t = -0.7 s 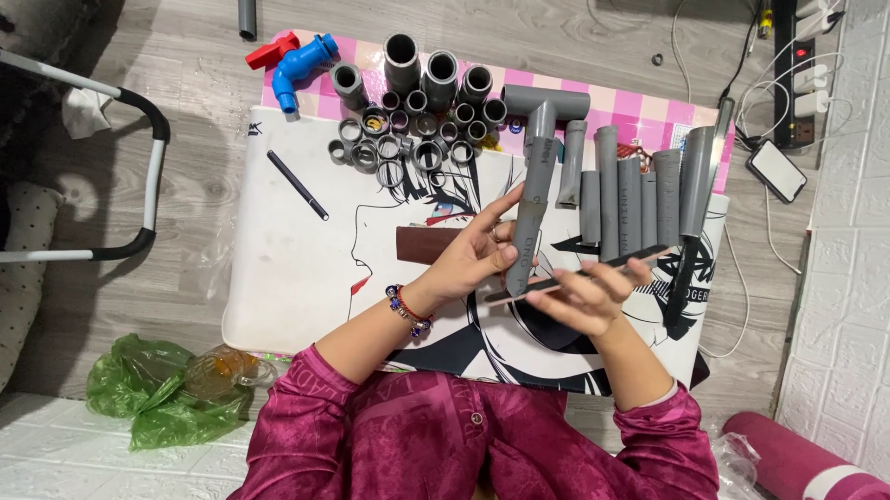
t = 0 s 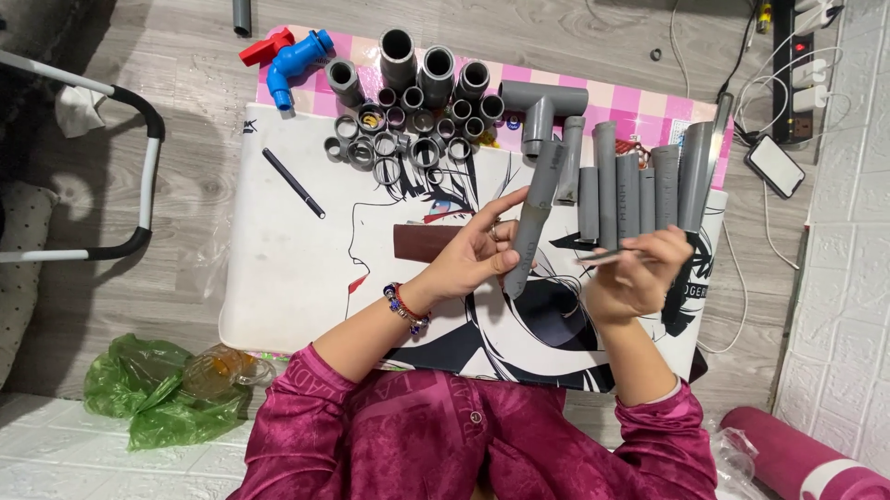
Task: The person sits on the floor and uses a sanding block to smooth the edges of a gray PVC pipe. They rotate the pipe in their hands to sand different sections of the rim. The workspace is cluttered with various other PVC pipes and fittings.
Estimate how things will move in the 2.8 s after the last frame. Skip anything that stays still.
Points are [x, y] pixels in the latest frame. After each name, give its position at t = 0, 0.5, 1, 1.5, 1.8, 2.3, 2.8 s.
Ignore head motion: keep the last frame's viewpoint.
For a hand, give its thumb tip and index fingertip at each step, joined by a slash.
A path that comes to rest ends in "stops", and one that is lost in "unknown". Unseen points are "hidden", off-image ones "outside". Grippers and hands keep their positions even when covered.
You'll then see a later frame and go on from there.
gray PVC pipe with tapered end: [535, 218] [532, 215] [527, 214] [529, 214] [532, 216] [493, 213] [513, 218]
flat black sanding block: [619, 256] [581, 275] [572, 272] [586, 260] [580, 265] [545, 301] [532, 305]
left hand: [516, 250]/[521, 185] [515, 248]/[520, 183] [510, 245]/[515, 182] [513, 248]/[517, 185] [517, 253]/[522, 188] [511, 246]/[528, 218] [518, 249]/[538, 231]
right hand: [590, 254]/[608, 254] [536, 288]/[539, 297] [540, 285]/[546, 292] [549, 288]/[539, 290] [548, 286]/[539, 287] [530, 298]/[549, 308] [500, 302]/[499, 286]

